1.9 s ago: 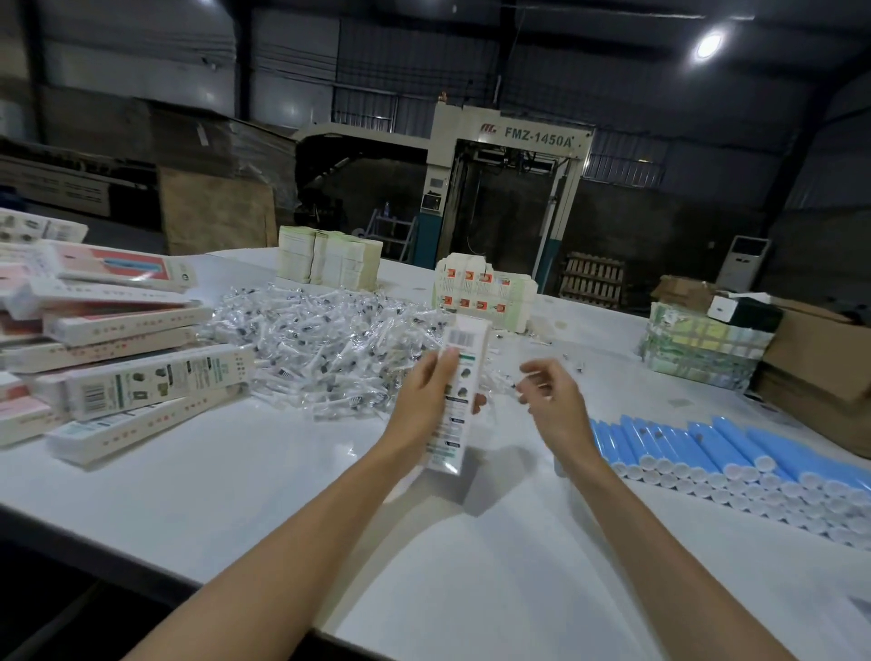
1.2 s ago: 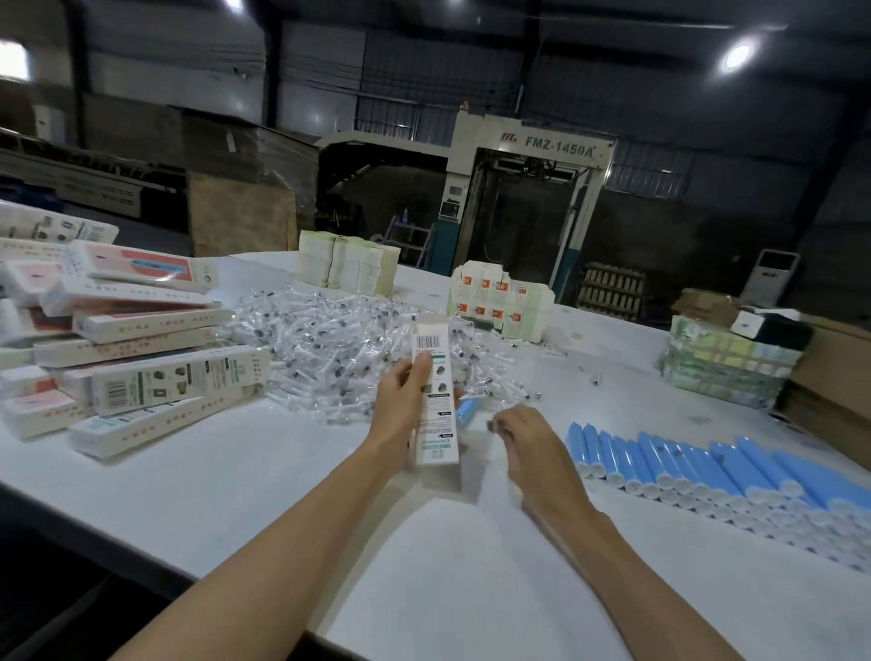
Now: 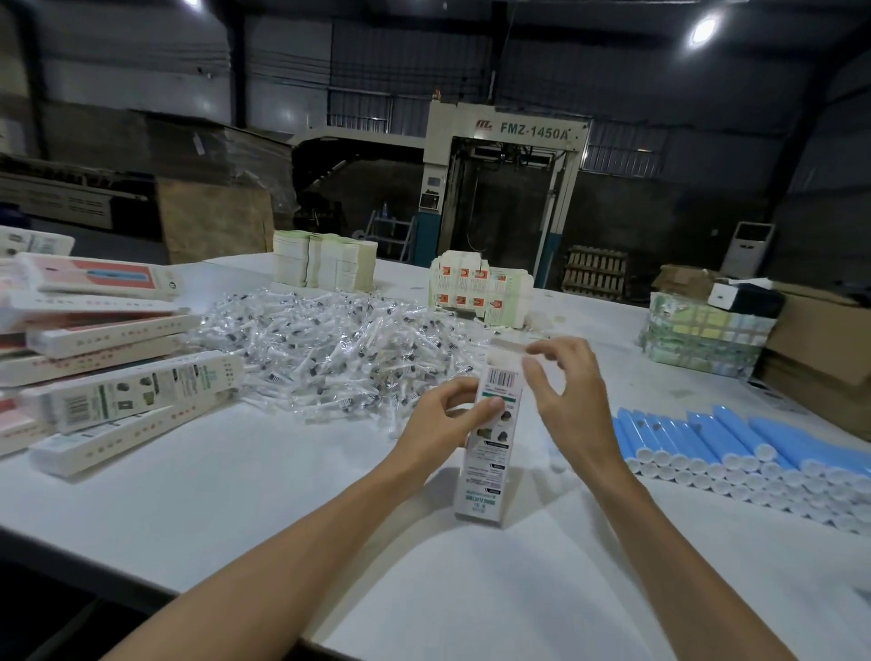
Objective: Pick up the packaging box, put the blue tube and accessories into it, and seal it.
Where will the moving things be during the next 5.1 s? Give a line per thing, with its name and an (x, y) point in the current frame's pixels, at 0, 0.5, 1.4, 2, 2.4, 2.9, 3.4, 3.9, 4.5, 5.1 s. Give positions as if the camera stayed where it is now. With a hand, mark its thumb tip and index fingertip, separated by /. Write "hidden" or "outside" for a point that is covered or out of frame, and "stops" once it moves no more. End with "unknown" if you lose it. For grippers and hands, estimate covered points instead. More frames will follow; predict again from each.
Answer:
white and pink packaging box: (491, 436) (505, 451) (511, 494) (521, 497) (516, 491) (514, 498) (509, 491) (514, 456) outside outside
left hand: (498, 399)/(494, 386) (507, 399)/(497, 360) (520, 432)/(514, 402) (528, 442)/(509, 398) (522, 434)/(505, 394) (518, 434)/(504, 411) (511, 428)/(495, 406) (491, 407)/(471, 388) (500, 452)/(510, 428) (481, 451)/(499, 452)
right hand: (526, 360)/(526, 354) (525, 398)/(519, 375) (545, 409)/(529, 402) (537, 399)/(525, 401) (527, 411)/(514, 403) (524, 416)/(514, 411) (520, 421)/(516, 413) (519, 428)/(484, 439) outside (613, 450)/(608, 469)

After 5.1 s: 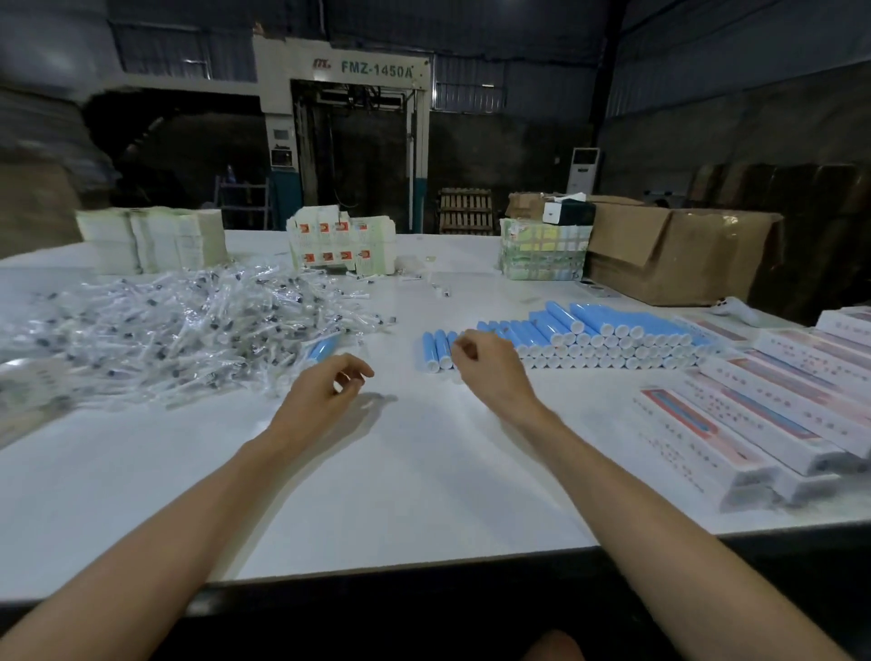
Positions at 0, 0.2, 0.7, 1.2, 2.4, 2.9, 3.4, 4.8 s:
white and pink packaging box: (30, 388) (30, 388) (30, 388) outside (337, 349) (307, 357) (308, 358) (264, 334)
left hand: (352, 383)/(368, 379) (345, 382)/(363, 380) (126, 387)/(118, 361) outside (362, 347)/(350, 344) (342, 343)/(337, 345) (357, 348)/(338, 337) (315, 326)/(302, 323)
right hand: (456, 350)/(456, 367) (400, 350)/(393, 371) (390, 361)/(386, 382) (384, 367)/(380, 387) (427, 357)/(424, 349) (423, 363)/(426, 366) (426, 350)/(430, 350) (344, 360)/(332, 341)

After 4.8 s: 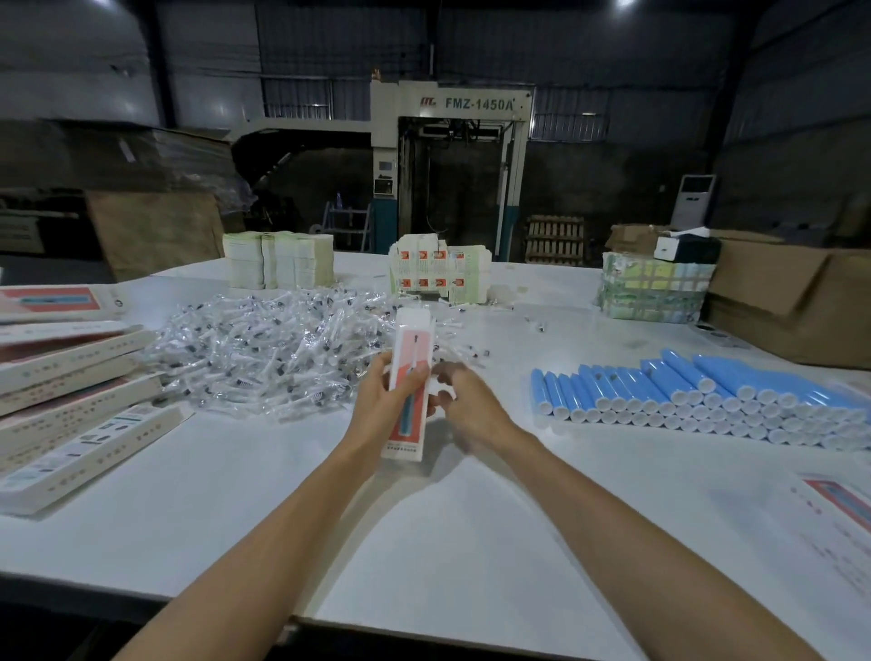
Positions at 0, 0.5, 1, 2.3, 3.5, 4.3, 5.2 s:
white and pink packaging box: (410, 388) (409, 383) (410, 382) (444, 405) (469, 439) (476, 454) (479, 444)
brush head in clear wrapper: (440, 386) (440, 383) (440, 381) (479, 329) hidden hidden hidden
left hand: (424, 360)/(410, 355) (419, 355)/(406, 345) (430, 358)/(412, 349) (465, 383)/(440, 361) (465, 381)/(465, 354) (478, 391)/(480, 365) (486, 390)/(463, 354)

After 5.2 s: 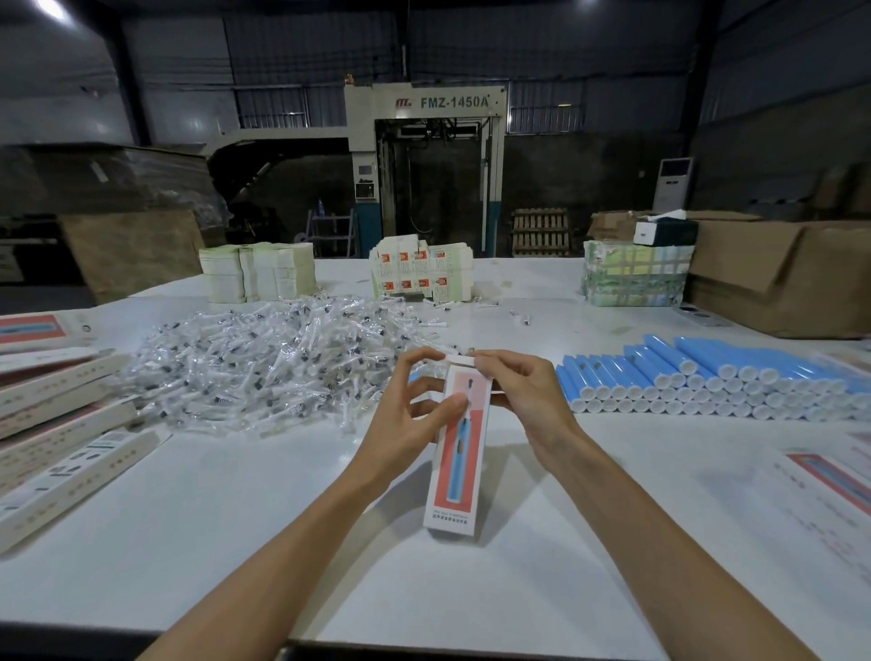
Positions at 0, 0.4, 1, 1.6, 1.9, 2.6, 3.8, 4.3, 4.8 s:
white and pink packaging box: (459, 447) (458, 443) (456, 455) (460, 432) (454, 406) outside (866, 474) stops
white and pink packaging box: (75, 484) (75, 484) (75, 484) (75, 484) (75, 484) (75, 484) (75, 484) (30, 514) (138, 445)
left hand: (464, 390)/(439, 355) (458, 387)/(444, 344) (454, 390)/(450, 366) (438, 381)/(422, 363) (437, 383)/(408, 370) (468, 435)/(475, 410) (450, 425)/(444, 456) (175, 437)/(137, 414) (151, 458)/(106, 449)
right hand: (480, 356)/(466, 359) (482, 362)/(464, 359) (487, 365)/(466, 369) (469, 369)/(471, 348) (436, 442)/(441, 370) (849, 457)/outside (474, 393)/(468, 399) (470, 416)/(454, 412) (467, 414)/(450, 414)

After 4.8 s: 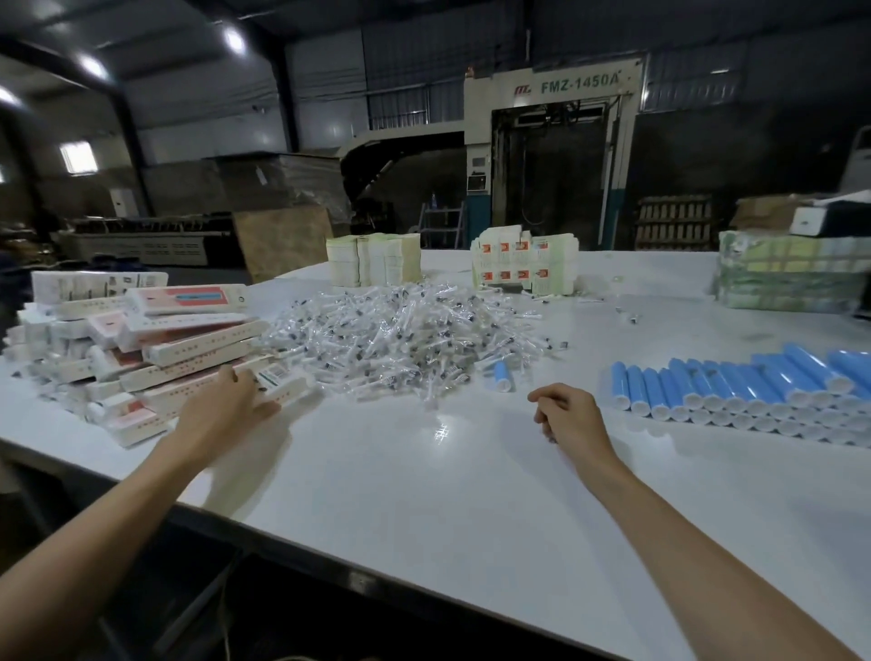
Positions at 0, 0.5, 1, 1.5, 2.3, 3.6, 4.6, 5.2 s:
white and pink packaging box: (265, 388) (454, 357) (402, 352) (366, 342) (466, 334) (409, 347) (375, 342) (339, 330)
blue tube: (501, 373) (501, 373) (496, 366) (510, 363) (637, 298) (564, 313) hidden hidden
brush head in clear wrapper: hidden hidden hidden hidden hidden hidden (509, 358) (564, 314)
left hand: (276, 404)/(247, 392) (481, 359)/(464, 345) (446, 361)/(465, 375) (458, 359)/(475, 374) (549, 379)/(535, 355) (543, 378)/(529, 351) (412, 338)/(407, 332) (479, 349)/(461, 333)
right hand: (547, 406)/(529, 403) (552, 405)/(534, 401) (491, 368)/(508, 361) (515, 366)/(524, 380) (609, 308)/(651, 280) (550, 322)/(562, 293) (524, 380)/(510, 366) (547, 333)/(546, 334)

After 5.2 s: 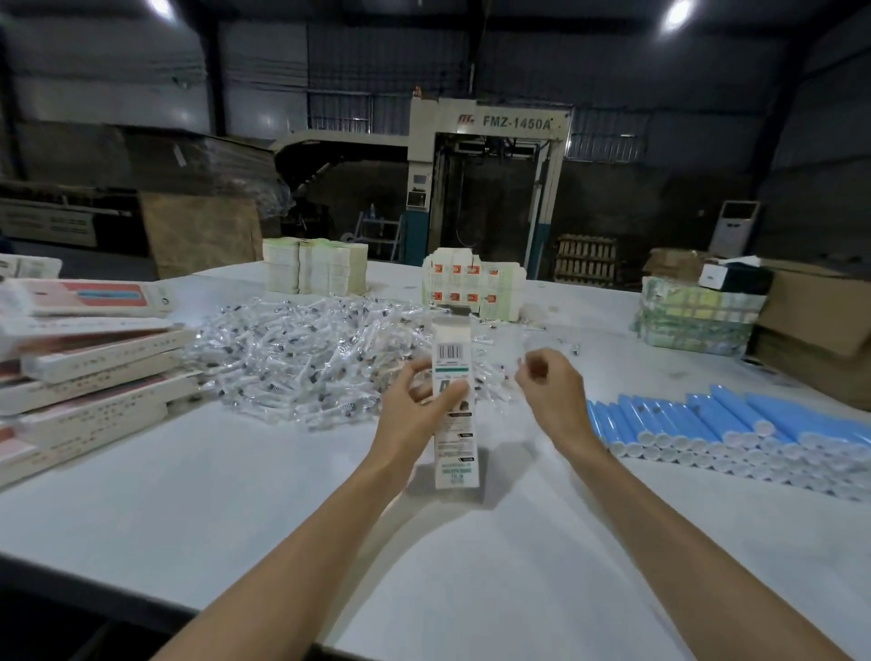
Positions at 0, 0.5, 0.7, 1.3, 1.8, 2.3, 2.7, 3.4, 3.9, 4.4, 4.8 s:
white and pink packaging box: (455, 409) (493, 439) (490, 441) (491, 442) (498, 451) (511, 484) (508, 483) (513, 485) (508, 466) (541, 448) outside
brush head in clear wrapper: (542, 349) (520, 323) (510, 340) hidden hidden hidden hidden hidden hidden hidden hidden
left hand: (463, 383)/(441, 363) (511, 409)/(488, 378) (509, 408)/(486, 379) (510, 412)/(483, 375) (517, 419)/(494, 366) (538, 447)/(519, 396) (532, 445)/(514, 398) (538, 448)/(515, 390) (522, 428)/(491, 385) (524, 415)/(489, 381) (531, 476)/(541, 434)
right hand: (523, 367)/(524, 369) (514, 325)/(532, 298) (506, 348)/(517, 325) (514, 353)/(504, 358) (517, 399)/(513, 371) (555, 384)/(552, 379) (546, 392)/(527, 392) (540, 395)/(526, 396) (530, 403)/(521, 389) (559, 434)/(535, 431) outside

